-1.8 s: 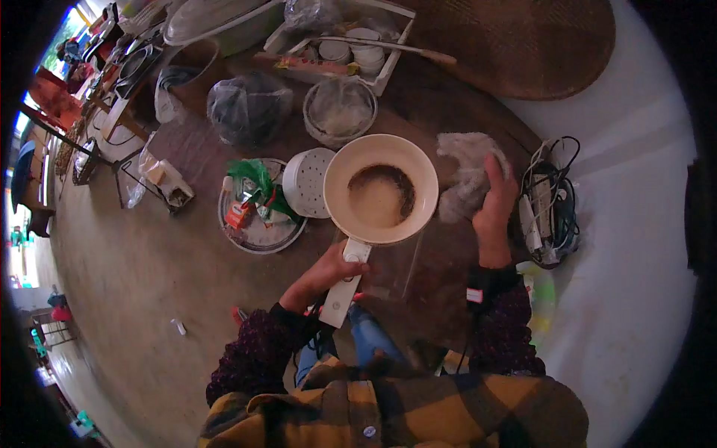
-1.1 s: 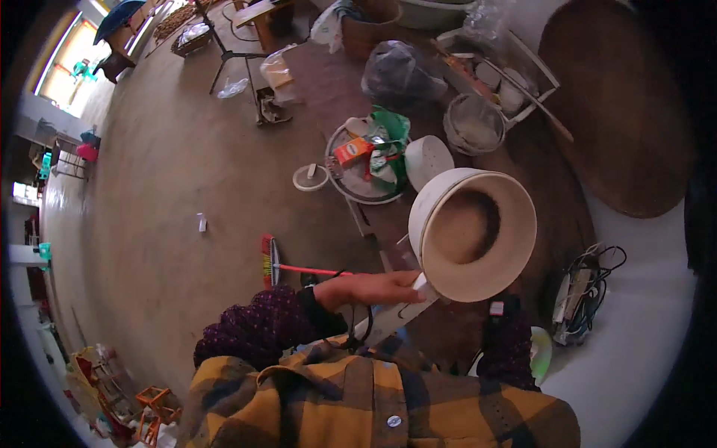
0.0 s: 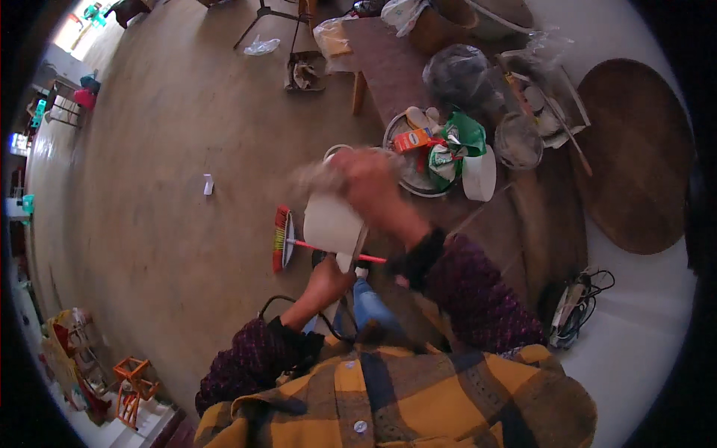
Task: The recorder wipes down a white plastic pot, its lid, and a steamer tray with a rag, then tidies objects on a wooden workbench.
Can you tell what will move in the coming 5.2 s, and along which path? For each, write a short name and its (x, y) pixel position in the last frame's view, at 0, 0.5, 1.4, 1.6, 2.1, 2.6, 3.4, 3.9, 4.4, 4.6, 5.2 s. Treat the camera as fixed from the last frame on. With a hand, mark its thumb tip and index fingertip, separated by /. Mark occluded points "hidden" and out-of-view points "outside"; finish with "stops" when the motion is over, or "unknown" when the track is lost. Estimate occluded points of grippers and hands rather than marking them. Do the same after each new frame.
white pot with long handle: (334, 224) (325, 172) (310, 184) (296, 193) (298, 159) (346, 171) (429, 180) (423, 160) (387, 138) (343, 139) (333, 205)
grey rag: (317, 179) (369, 243) (355, 118) (365, 161) (340, 251) (375, 230) (382, 226) (405, 183) (357, 133) (293, 96) (321, 167)
black power cord: (297, 305) (296, 299) (318, 322) (316, 334) (331, 318) (366, 316) (346, 295) (309, 178) stops
left hand: (354, 273)/(342, 254) (351, 250)/(347, 239) (324, 271)/(327, 252) (314, 282)/(322, 270) (296, 211)/(317, 210) (355, 219)/(365, 223) (393, 221)/(389, 206) (411, 201)/(420, 178) (345, 127)/(344, 111) (279, 94)/(296, 82) (321, 147)/(329, 147)
right hand: (342, 183)/(342, 164) (356, 218)/(347, 212) (352, 111)/(349, 106) (362, 135)/(353, 133) (335, 240)/(334, 234) (384, 237)/(390, 219) (423, 264)/(414, 259) (412, 266)/(403, 263) (388, 266)/(388, 254) (367, 288)/(368, 262) (384, 305)/(387, 276)

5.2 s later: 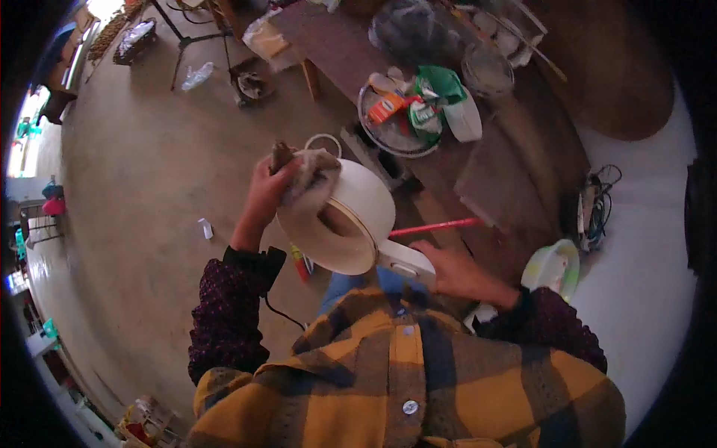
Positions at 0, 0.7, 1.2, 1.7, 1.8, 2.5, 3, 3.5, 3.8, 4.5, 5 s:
white pot with long handle: (339, 215) (336, 243) (379, 187) (407, 159) (422, 154) (496, 151) (509, 174) (496, 162) stops
grey rag: (309, 181) (302, 194) (333, 206) (413, 175) (418, 170) (505, 190) (380, 241) (269, 321) (280, 307) (287, 285) (294, 264)
glass lid with white rim: (323, 147) (323, 147) (323, 147) (323, 147) (323, 147) (323, 147) (323, 147) (323, 147) (323, 147) (320, 148) (280, 200)
left hand: (300, 163)/(307, 158) (293, 196)/(299, 189) (333, 207)/(328, 200) (422, 201)/(420, 181) (417, 188)/(417, 170) (497, 209)/(506, 185) (384, 223)/(379, 225) (272, 305)/(269, 306) (276, 302)/(274, 298) (290, 374)/(286, 374) (285, 243)/(282, 237)
right hand: (426, 283)/(417, 256) (419, 309)/(408, 277) (403, 268)/(401, 259) (451, 239)/(438, 244) (466, 232)/(452, 237) (492, 234)/(496, 221) (488, 218)/(485, 218) (479, 200)/(483, 198) (353, 181)/(354, 169) (318, 156)/(328, 151) (304, 223)/(298, 202)

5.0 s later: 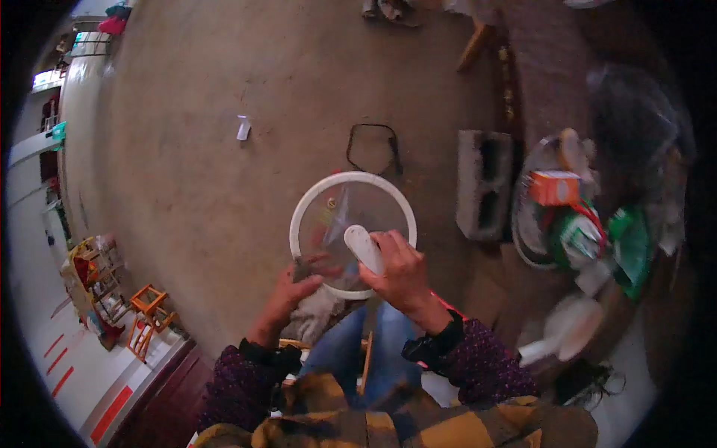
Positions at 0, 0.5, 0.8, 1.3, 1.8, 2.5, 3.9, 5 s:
grey rag: (315, 314) (301, 403) outside outside (536, 428) outside outside outside
glass lid with white rim: (353, 235) (442, 421) outside outside outside outside hidden hidden
left hand: (320, 282)/(321, 256) (313, 387)/(325, 350) outside outside/(573, 433) (554, 434)/(561, 406) outside unknown
right hand: (364, 268)/(374, 234) (512, 433)/(490, 384) outside/(493, 443) outside outside outside unknown

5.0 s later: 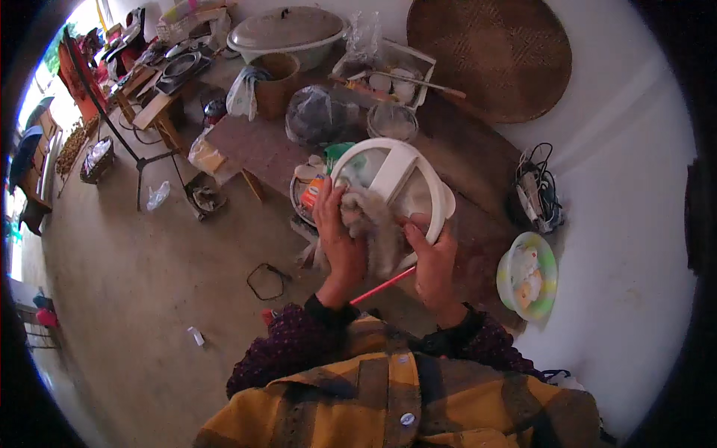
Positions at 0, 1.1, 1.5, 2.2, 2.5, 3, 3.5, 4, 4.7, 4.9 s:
grey rag: (367, 227) (425, 199) (397, 156) (400, 187) (405, 190) (390, 145) (459, 182) (423, 181) (374, 182) (423, 218)
glass lid with white rim: (388, 204) (417, 175) (434, 169) (446, 155) (437, 169) (448, 176) (450, 167) (435, 164) (450, 158) (463, 171)
left hand: (345, 206)/(330, 186) (408, 197)/(404, 179) (397, 169)/(389, 147) (390, 150)/(403, 157) (403, 166)/(404, 175) (418, 160)/(426, 142) (468, 201)/(466, 174) (375, 158)/(367, 145) (382, 179)/(375, 176) (421, 188)/(424, 196)
right hand: (410, 226)/(415, 214) (442, 186)/(442, 173) (459, 175)/(455, 168) (472, 166)/(472, 161) (484, 161)/(465, 164) (476, 159)/(465, 162) (472, 173)/(469, 170) (468, 163)/(463, 156) (484, 154)/(476, 153) (489, 167)/(484, 170)

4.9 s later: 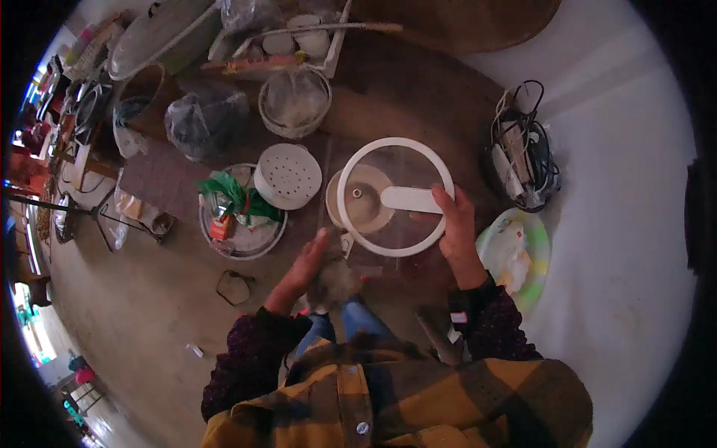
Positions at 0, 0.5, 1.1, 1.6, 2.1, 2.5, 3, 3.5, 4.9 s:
white pot with long handle: (361, 199) (361, 199) (357, 207) (352, 211) (347, 215) (342, 220) hidden hidden (359, 210)
grey rag: (334, 280) (359, 299) (329, 312) (301, 309) (331, 318) (275, 421) hidden hidden (301, 282)
glass lid with white rim: (395, 197) (390, 241) (358, 204) (355, 207) (359, 209) stops
black power cord: (234, 288) (234, 288) (234, 288) (234, 288) (234, 288) (234, 288) (234, 288) (232, 298) (361, 190)
left hand: (327, 237)/(339, 236) (373, 271)/(378, 270) (336, 280)/(327, 271) (341, 288)/(325, 281) (336, 291)/(330, 285) (269, 403)/(272, 402) (274, 417)/(274, 418) (259, 394)/(258, 393) (336, 284)/(326, 270)
right hand: (440, 191)/(435, 187) (409, 253)/(413, 222) (371, 210)/(368, 194) (373, 213)/(365, 197) (375, 216)/(366, 197) (261, 291)/(259, 289) (246, 282)/(248, 275) (249, 288)/(249, 285) (397, 208)/(411, 198)

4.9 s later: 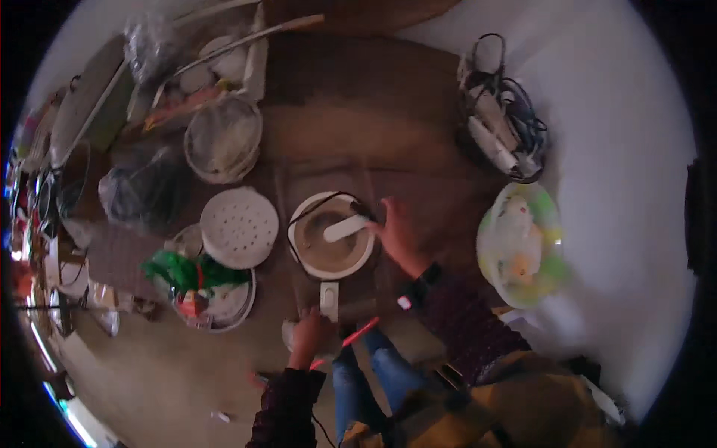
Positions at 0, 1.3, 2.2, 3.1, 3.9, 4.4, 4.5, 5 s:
white pot with long handle: (332, 236) (359, 229) (340, 238) (332, 239) (328, 270) stops
grey rag: (294, 334) hidden (342, 335) (360, 331) (339, 341) (155, 353) (172, 347) (210, 435)
black power cord: (325, 213) (359, 244) (526, 232) (511, 238) stops
white perforated steamer tray: (239, 227) (239, 227) (239, 227) (239, 227) (295, 223) (250, 299) (271, 365) (204, 343)
left hand: (333, 325)/(317, 312) (342, 291)/(332, 288) (347, 309)/(341, 303) (367, 304)/(360, 296) (322, 323)/(322, 317) (224, 349)/(185, 334) (195, 355)/(166, 335) (189, 437)/(174, 416)
right hand: (375, 221)/(388, 204) (386, 273)/(376, 270) (525, 252)/(519, 249) (424, 254)/(422, 230) (331, 194)/(318, 187) (294, 390)/(266, 355) (319, 442)/(277, 408) (215, 405)/(198, 373)

